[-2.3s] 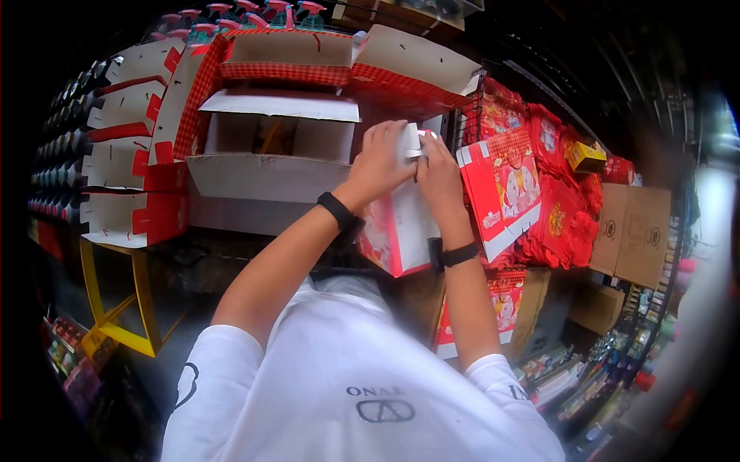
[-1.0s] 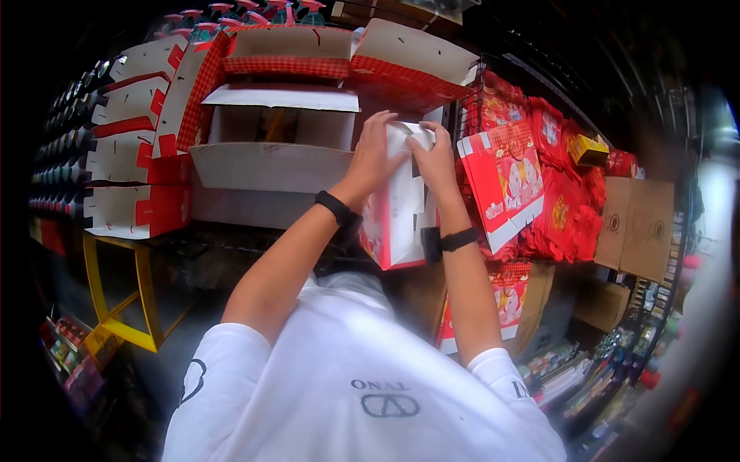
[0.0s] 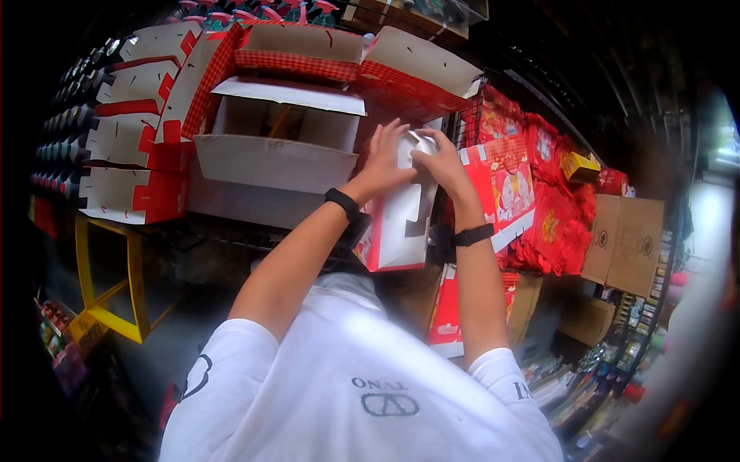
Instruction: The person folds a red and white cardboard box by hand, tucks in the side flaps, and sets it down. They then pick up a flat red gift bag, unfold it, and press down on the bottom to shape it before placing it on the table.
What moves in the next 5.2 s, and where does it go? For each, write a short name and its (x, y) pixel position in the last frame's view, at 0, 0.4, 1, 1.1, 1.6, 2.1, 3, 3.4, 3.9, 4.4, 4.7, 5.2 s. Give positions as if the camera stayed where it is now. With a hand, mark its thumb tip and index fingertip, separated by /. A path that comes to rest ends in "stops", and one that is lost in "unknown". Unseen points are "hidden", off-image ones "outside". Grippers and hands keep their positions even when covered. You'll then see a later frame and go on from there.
left hand: (410, 171)/(406, 126) (412, 172)/(405, 126) (408, 173)/(405, 130) (408, 172)/(409, 129) (407, 174)/(410, 129) (415, 170)/(388, 125) (415, 167)/(410, 132) (414, 172)/(405, 135) (402, 163)/(409, 139) stops
right hand: (413, 155)/(418, 133) (413, 151)/(416, 132) (411, 151)/(413, 134) (407, 149)/(412, 134) (413, 155)/(415, 130) (418, 150)/(415, 133) (416, 153)/(430, 131) (429, 154)/(439, 137) (417, 172)/(440, 153) (410, 173)/(443, 152) (413, 171)/(438, 149) (416, 166)/(435, 149)

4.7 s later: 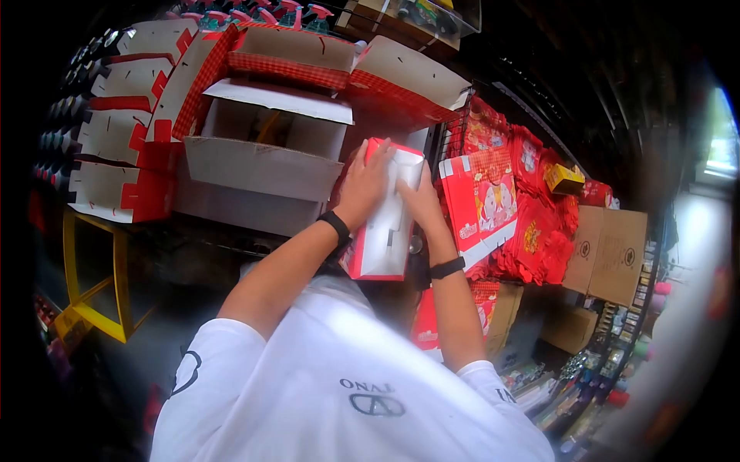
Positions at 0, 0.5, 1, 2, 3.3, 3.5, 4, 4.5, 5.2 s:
left hand: (383, 171)/(391, 148) (384, 171)/(392, 150) (387, 173)/(391, 151) (389, 170)/(395, 149) (385, 172)/(394, 149) (387, 172)/(394, 150) (397, 192)/(408, 162) (414, 172)/(426, 150) (409, 149)/(400, 148)
right hand: (397, 181)/(422, 159) (400, 176)/(419, 159) (390, 181)/(422, 167) (385, 251)/(417, 227) (385, 238)/(406, 218) (391, 236)/(399, 218) (373, 236)/(396, 212) (377, 235)/(398, 213) (383, 237)/(401, 215)

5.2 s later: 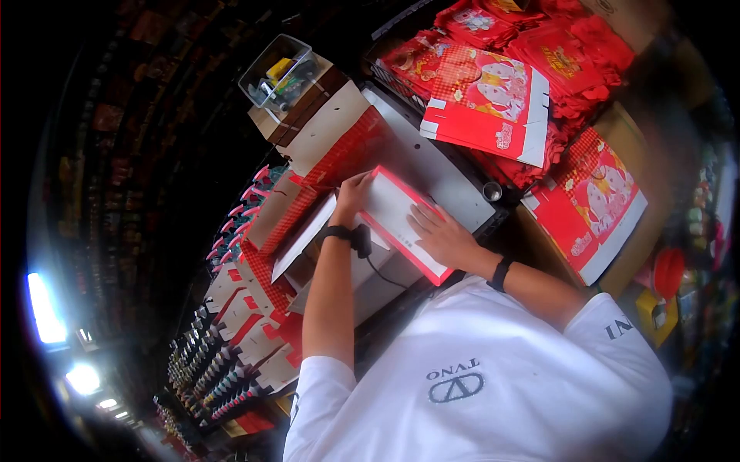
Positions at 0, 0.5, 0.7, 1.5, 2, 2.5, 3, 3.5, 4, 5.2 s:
left hand: (371, 174)/(374, 176) (359, 188)/(359, 186) (352, 193)/(358, 193) (386, 163)/(383, 162) (400, 184)/(404, 177) (409, 189)/(412, 184) (426, 198)/(430, 196) (389, 184)/(390, 181) (378, 173)/(380, 176) (404, 232)/(377, 220)

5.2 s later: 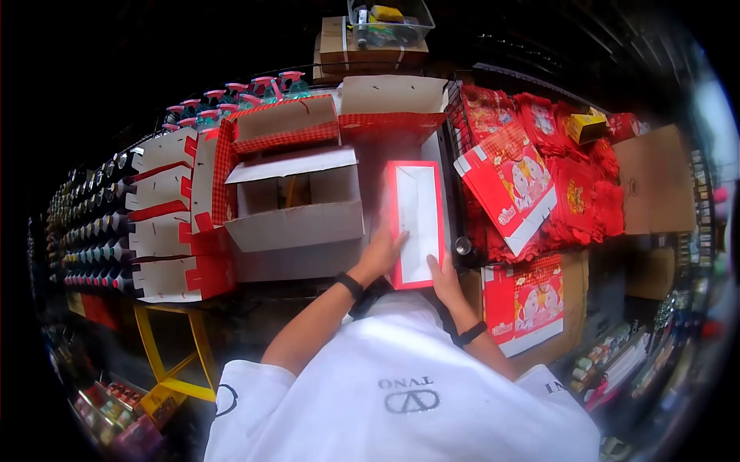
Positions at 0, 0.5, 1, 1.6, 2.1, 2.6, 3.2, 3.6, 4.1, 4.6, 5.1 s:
red and white cardboard gift box: (414, 224) (411, 224) (409, 226) (408, 229) (400, 229) (414, 226) (512, 206) (560, 212) (557, 167) (511, 222) (469, 243)
left hand: (408, 233)/(384, 204) (401, 202)/(381, 193) (392, 241)/(400, 225) (402, 279)/(383, 278) (408, 298)/(378, 301) (414, 279)/(389, 234) (490, 296)/(500, 237) (491, 271)/(506, 208) (487, 239)/(458, 176) (425, 288)/(416, 218) (388, 276)/(383, 233)
right hand: (429, 258)/(441, 244) (424, 266)/(435, 250) (423, 266)/(434, 251) (426, 265)/(438, 249) (426, 263)/(434, 247) (431, 259)/(432, 249) (507, 250)/(544, 239) (557, 259)/(542, 240) (515, 249)/(507, 222) (518, 243)/(515, 225) (484, 246)/(488, 230)

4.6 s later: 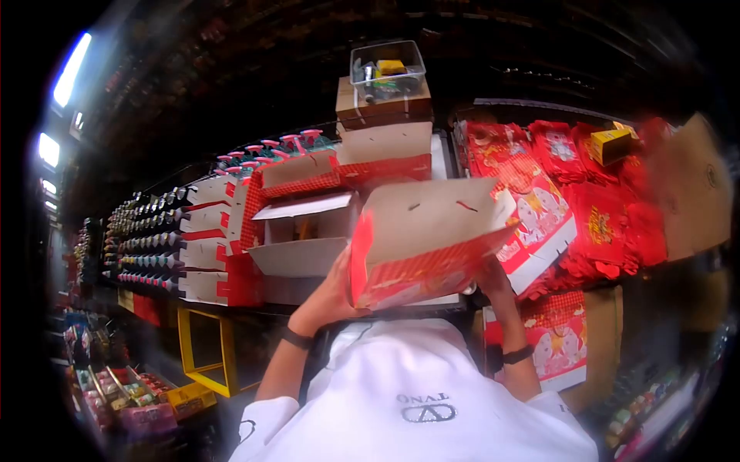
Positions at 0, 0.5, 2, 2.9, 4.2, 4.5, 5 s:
red and white cardboard gift box: (425, 245) (429, 271) (409, 238) (398, 188) stops
flat red printed gift bag: (534, 225) (534, 225) (534, 225) (534, 225) (530, 198) (525, 226) (558, 212)
left hand: (371, 309)/(353, 245) (358, 301)/(353, 263) (308, 307)/(305, 293) (345, 306)/(346, 294) (387, 310)/(392, 305) (389, 308)/(394, 302) (412, 268)/(415, 247)
right hand: (483, 274)/(484, 256) (470, 282)/(475, 266) (412, 251)/(411, 246) (406, 197)/(399, 198) (525, 243)/(528, 242) (516, 272)/(527, 267) (587, 304)/(583, 295)

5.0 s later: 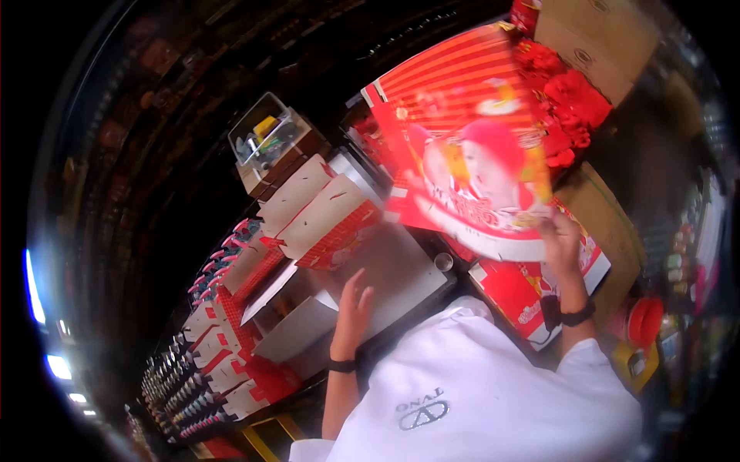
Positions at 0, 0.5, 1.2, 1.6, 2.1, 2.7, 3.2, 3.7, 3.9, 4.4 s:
flat red printed gift bag: (465, 150) (386, 210) (354, 212) (343, 211) (346, 204) (356, 253) (359, 237) (338, 184) (347, 215) (355, 222)
left hand: (369, 289)/(360, 270) (291, 280)/(301, 266) (277, 314)/(279, 297) (284, 310)/(260, 299) (314, 305)/(235, 305) (326, 303)/(232, 319) (326, 298)/(234, 319) (343, 297)/(245, 313) (314, 301)/(232, 317) (327, 308)/(238, 310)
right hand: (536, 218)/(528, 212) (513, 218)/(502, 220) (486, 219)/(482, 199) (481, 221)/(486, 192) (464, 229)/(486, 185) (457, 235)/(489, 200) (457, 239)/(488, 203) (442, 256)/(467, 218) (472, 232)/(484, 206) (465, 224)/(473, 213)

